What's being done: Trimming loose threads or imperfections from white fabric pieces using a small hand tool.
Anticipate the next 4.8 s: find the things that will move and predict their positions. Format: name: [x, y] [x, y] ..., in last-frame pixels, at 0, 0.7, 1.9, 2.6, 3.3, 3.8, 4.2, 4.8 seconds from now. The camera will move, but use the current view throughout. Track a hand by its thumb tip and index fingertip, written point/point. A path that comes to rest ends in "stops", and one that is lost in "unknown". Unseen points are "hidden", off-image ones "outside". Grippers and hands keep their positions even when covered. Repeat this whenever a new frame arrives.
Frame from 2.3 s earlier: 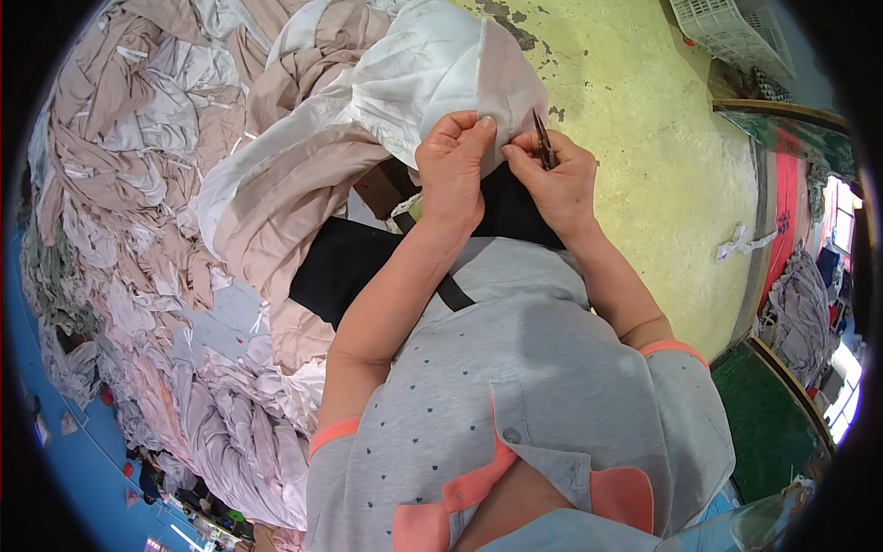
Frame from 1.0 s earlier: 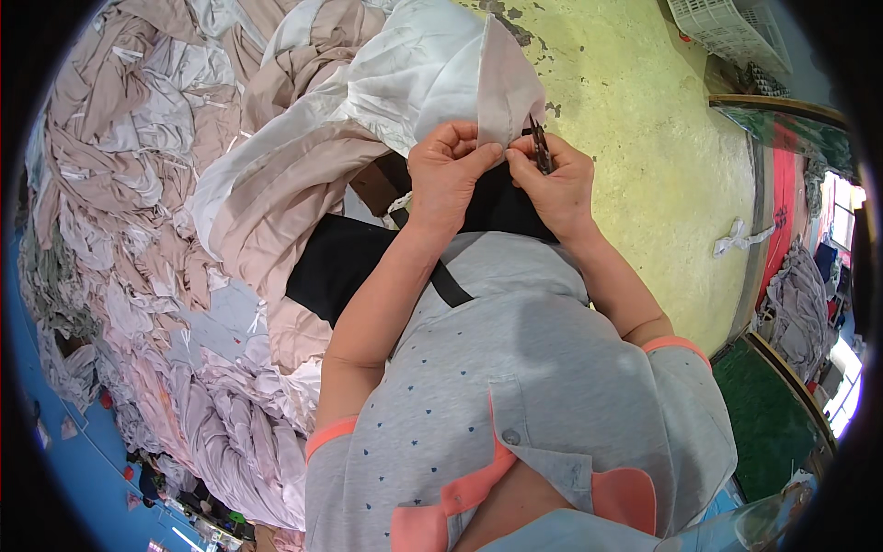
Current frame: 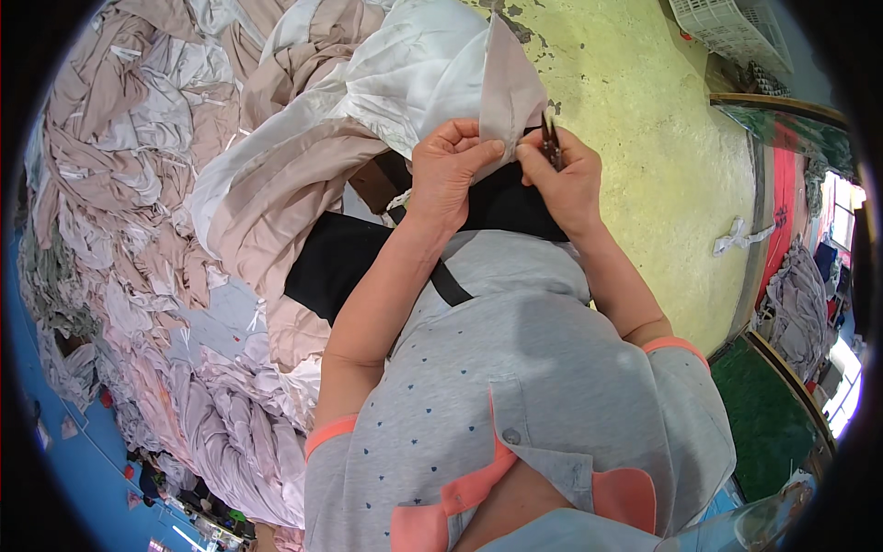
beige and white fabric piece: [397, 105] [395, 105] [399, 106] [393, 107] [390, 98] [383, 101] [353, 109] [325, 119]
black thread snips: [550, 142] [542, 147] [551, 155] [555, 158] [555, 124] [541, 81] [521, 24] outside
left hand: [501, 145]/[490, 127] [507, 152]/[501, 136] [507, 147]/[500, 132] [505, 134]/[496, 120] [495, 141]/[495, 131] [472, 131]/[474, 132] [461, 108]/[464, 104] [341, 84]/[347, 75]
right hand: [523, 146]/[524, 148] [519, 154]/[524, 155] [534, 145]/[539, 143] [524, 159]/[529, 146] [522, 128]/[523, 119] [519, 88]/[506, 67] [514, 48]/[511, 44] outside

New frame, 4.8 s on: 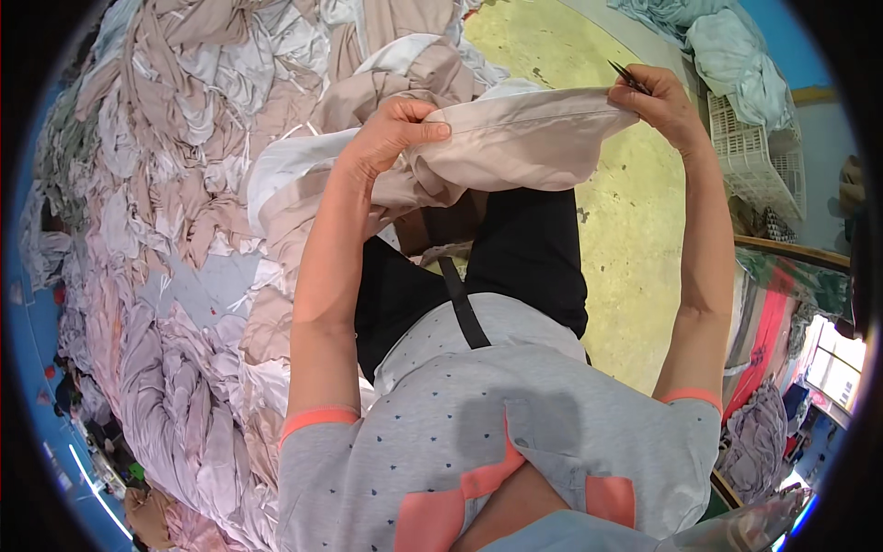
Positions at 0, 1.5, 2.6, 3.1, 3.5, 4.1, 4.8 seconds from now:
beige and white fabric piece: [421, 155] [441, 150] [454, 145] stops
black thread snips: [629, 79] [584, 126] [578, 153] [588, 152] [588, 157] [613, 150] [604, 146]
left hand: [448, 133]/[452, 127] [534, 159]/[530, 139] [536, 163]/[533, 125] stops
right hand: [615, 93]/[620, 100] [568, 129]/[574, 122] [558, 151]/[563, 145] [575, 151]/[579, 148] [568, 153]/[571, 146] [596, 144]/[599, 141] [580, 148]/[583, 155]

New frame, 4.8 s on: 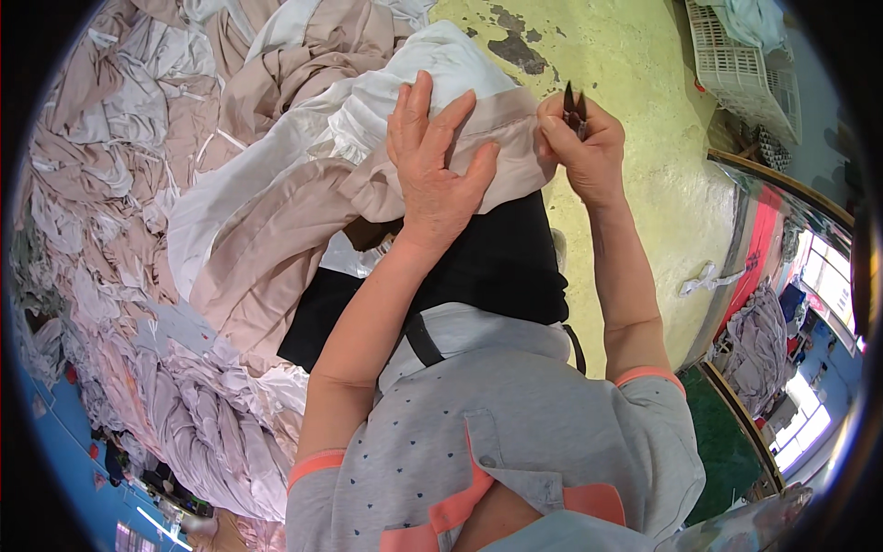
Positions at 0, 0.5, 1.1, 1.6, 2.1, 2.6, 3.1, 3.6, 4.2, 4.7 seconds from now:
black thread snips: [575, 112] [535, 132] [510, 121] [550, 117] [549, 125] [533, 122] [543, 126] [517, 119] [544, 118] [521, 134]
left hand: [487, 151]/[472, 103] [490, 147]/[476, 100] [491, 147]/[481, 96] [495, 151]/[478, 100] [491, 157]/[436, 90] [493, 152]/[458, 92] [500, 142]/[497, 105] stops
right hand: [540, 119]/[546, 126] [508, 142]/[510, 134] [498, 130]/[508, 123] [526, 124]/[532, 128] [519, 132]/[524, 112] [512, 125]/[522, 125] [517, 129]/[524, 123] [516, 133]/[520, 121] [528, 115]/[520, 100] [513, 141]/[512, 116]

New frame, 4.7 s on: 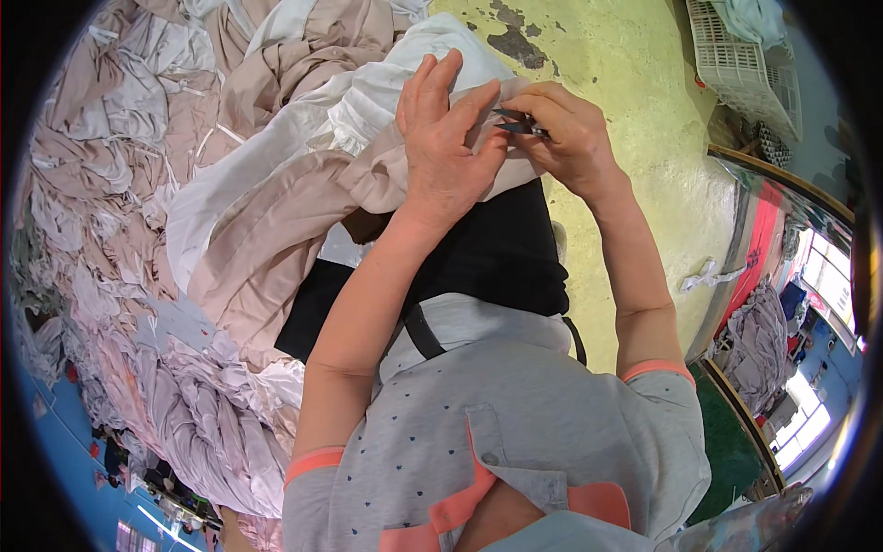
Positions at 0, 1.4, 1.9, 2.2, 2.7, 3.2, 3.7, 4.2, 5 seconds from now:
black thread snips: [520, 123] [541, 105] [559, 103] [562, 100] [529, 118] [545, 115] [532, 121] stops
left hand: [492, 132]/[498, 89] [497, 133]/[498, 87] [500, 125]/[504, 103] [503, 123]/[498, 119] [499, 127]/[493, 122] stops
right hand: [513, 131]/[512, 105] [525, 106]/[514, 79] [536, 110]/[537, 107] [534, 105]/[530, 87] [526, 127]/[516, 112] [526, 121]/[523, 115] [533, 135]/[527, 104] stops

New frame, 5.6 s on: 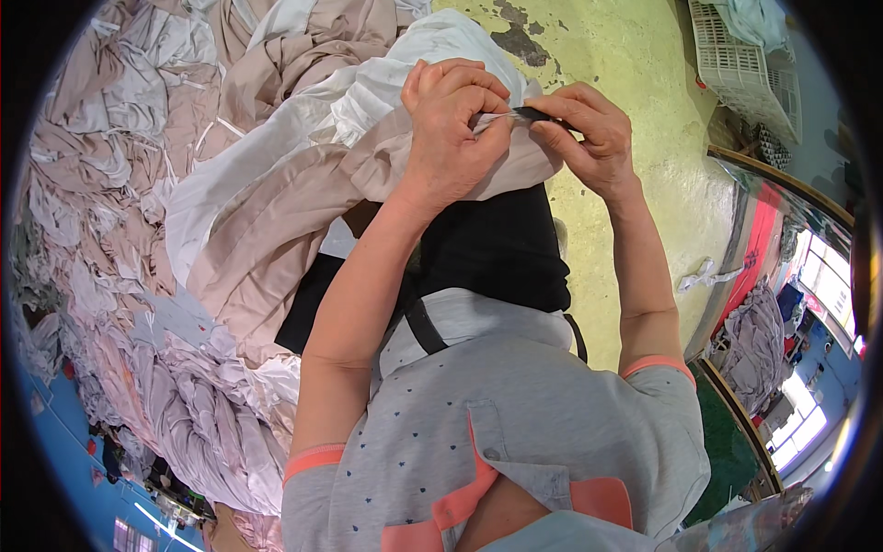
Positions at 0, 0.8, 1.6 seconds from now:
beige and white fabric piece: [367, 141] [335, 160] [326, 161]
black thread snips: [538, 117] [549, 79] [581, 86]
left hand: [502, 123]/[499, 116] [408, 108]/[409, 104] [370, 116]/[380, 119]
right hand: [540, 124]/[535, 101] [542, 95]/[527, 83] [565, 98]/[562, 87]

